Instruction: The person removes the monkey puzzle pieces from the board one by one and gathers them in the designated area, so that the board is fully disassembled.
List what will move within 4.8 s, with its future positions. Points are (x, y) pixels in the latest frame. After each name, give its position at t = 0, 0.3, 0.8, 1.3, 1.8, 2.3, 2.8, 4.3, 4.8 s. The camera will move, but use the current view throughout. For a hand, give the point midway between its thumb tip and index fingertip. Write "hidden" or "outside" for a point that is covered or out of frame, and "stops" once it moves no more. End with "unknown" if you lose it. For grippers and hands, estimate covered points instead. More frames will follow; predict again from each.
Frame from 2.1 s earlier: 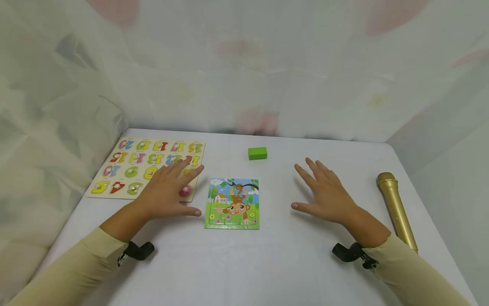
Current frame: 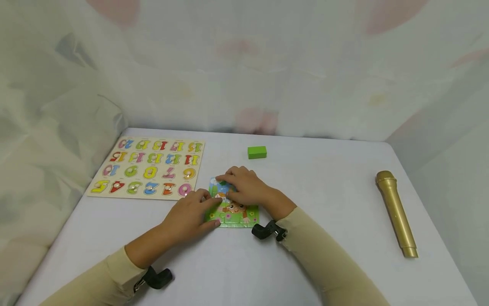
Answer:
cloud and tree corner puzzle piece: (219, 186) (219, 186) (219, 186) (218, 185) (218, 186) (219, 186) (218, 185) (260, 184) (269, 183)
right hand: (214, 186) (214, 185) (213, 183) (213, 183) (213, 184) (214, 185) (211, 182) (255, 176) (263, 178)

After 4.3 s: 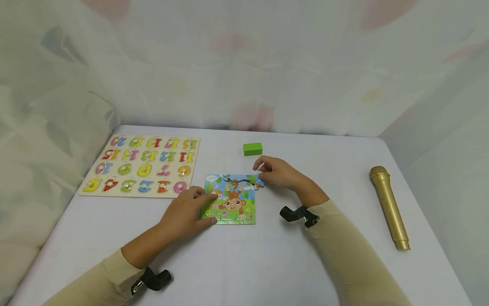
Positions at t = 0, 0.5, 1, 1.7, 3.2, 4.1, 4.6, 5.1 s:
left hand: (211, 209) (211, 209) (210, 210) (211, 211) (220, 205) stops
right hand: (251, 173) (259, 175) (257, 175) (257, 177) (217, 180) (223, 184) stops

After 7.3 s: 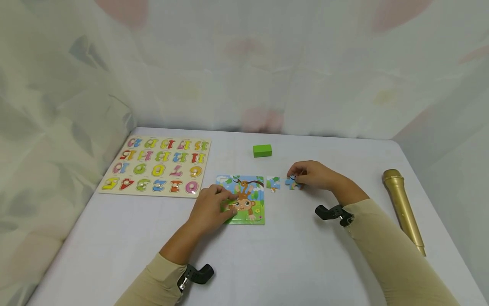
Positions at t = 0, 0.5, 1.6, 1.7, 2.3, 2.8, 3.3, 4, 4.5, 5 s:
left hand: (231, 205) (232, 205) (234, 204) (236, 204) (244, 205) stops
right hand: (287, 179) (288, 179) (282, 173) (278, 173) (253, 175) (242, 182) (242, 189) (244, 191) (244, 186) (244, 179)

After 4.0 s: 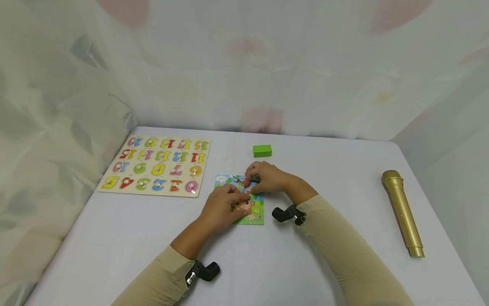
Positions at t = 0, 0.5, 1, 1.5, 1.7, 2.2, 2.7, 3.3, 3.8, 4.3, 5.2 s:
branch and sky corner puzzle piece: (254, 184) (254, 184) (255, 182) (263, 182) (274, 183) (300, 183) (319, 185) stops
left hand: (244, 207) (244, 207) (244, 207) (243, 207) (244, 206) (243, 206) (242, 206) (243, 207) (243, 206) (242, 206) (223, 209)
right hand: (243, 191) (244, 186) (244, 179) (254, 175) (263, 175) (291, 176) (308, 177) (310, 182) (309, 182) (310, 179) (285, 175)

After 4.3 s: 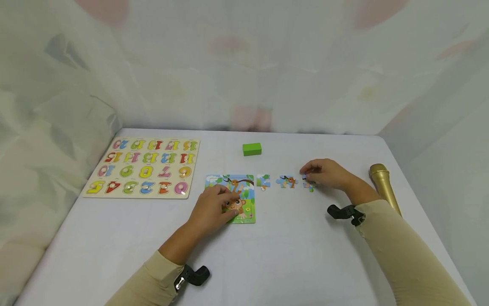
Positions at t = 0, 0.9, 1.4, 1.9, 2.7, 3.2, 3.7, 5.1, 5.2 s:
house and grass edge puzzle piece: hidden (213, 199) (213, 199) (213, 199) (213, 199) (213, 198) (216, 198) (221, 192) (223, 191)
left hand: (233, 205) (214, 210) (204, 215) stops
right hand: (300, 175) (275, 173) (248, 180) (218, 189) (209, 195) (211, 196) (211, 195) (214, 187) (215, 187)

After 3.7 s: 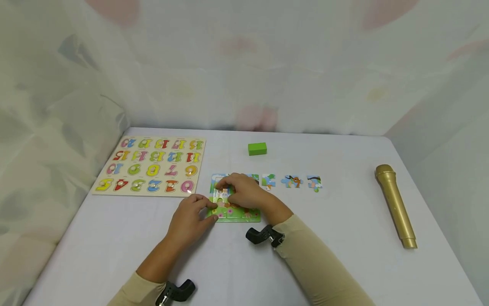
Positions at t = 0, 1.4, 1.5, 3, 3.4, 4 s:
house and grass edge puzzle piece: (222, 196) (227, 191) (229, 190) (269, 198) stops
right hand: (216, 194) (220, 186) (221, 185) (263, 195) stops

